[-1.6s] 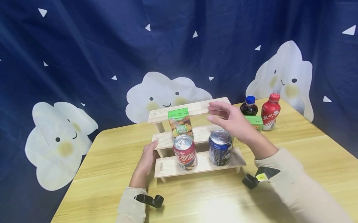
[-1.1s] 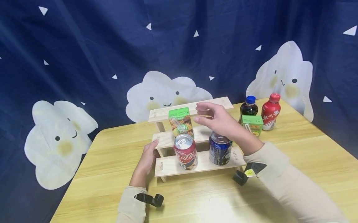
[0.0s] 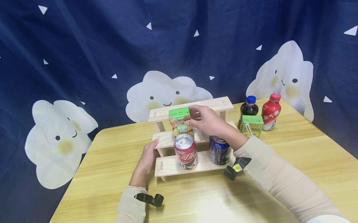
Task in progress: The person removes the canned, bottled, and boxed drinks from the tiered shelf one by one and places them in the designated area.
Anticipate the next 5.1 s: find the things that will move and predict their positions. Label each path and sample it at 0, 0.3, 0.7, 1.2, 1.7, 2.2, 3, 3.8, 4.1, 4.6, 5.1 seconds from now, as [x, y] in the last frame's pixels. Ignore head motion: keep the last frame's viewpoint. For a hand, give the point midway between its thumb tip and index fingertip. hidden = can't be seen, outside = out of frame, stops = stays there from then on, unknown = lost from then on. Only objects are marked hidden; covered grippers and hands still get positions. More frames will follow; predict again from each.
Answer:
green and orange juice box: [181, 124] [181, 124] [181, 124] [186, 124] [194, 123] [202, 121] [220, 117] [250, 112] [264, 113] [280, 114] [282, 119]
right hand: [184, 116] [184, 116] [185, 116] [191, 115] [198, 115] [206, 114] [226, 110] [255, 106] [271, 105] [288, 107] [289, 113]

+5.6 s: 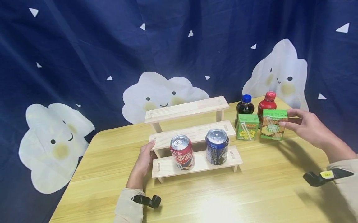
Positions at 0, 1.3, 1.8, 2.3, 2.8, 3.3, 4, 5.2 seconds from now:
blue soda can: [217, 147] [217, 147] [217, 147] [217, 147] [217, 147] [217, 147] [217, 147] [225, 146]
right hand: [282, 119] [279, 123] [284, 123] [279, 115] [252, 124] [229, 136] [218, 142] [227, 140]

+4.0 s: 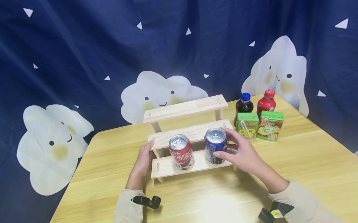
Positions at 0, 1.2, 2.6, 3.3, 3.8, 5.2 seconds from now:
blue soda can: [216, 146] [224, 145] [249, 136] stops
right hand: [217, 141] [226, 139] [252, 130] [253, 131] [252, 132] [255, 124]

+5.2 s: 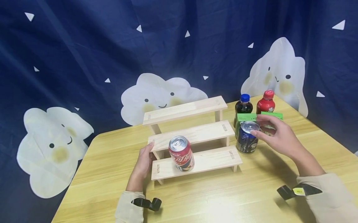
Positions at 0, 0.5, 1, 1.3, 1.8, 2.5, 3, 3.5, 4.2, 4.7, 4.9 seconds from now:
red cola can: [181, 154] [181, 154] [181, 154] [181, 154] [181, 154] [182, 153] [182, 153] [182, 153] [190, 153] [198, 152] [202, 152]
right hand: [254, 124] [249, 125] [228, 135] [214, 141] [193, 146] [181, 148] [180, 148] [180, 148] [187, 149] [196, 149] [199, 148]

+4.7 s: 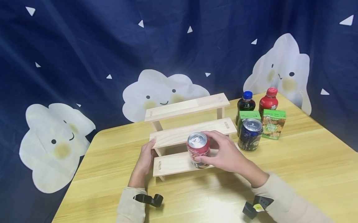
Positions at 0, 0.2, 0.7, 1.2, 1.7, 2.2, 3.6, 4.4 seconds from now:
red cola can: [199, 150] [203, 150] [216, 147] [227, 146] [244, 145] [263, 146] [275, 138] [275, 136]
right hand: [197, 146] [201, 146] [215, 143] [227, 142] [245, 141] [265, 142] [279, 133] [279, 132]

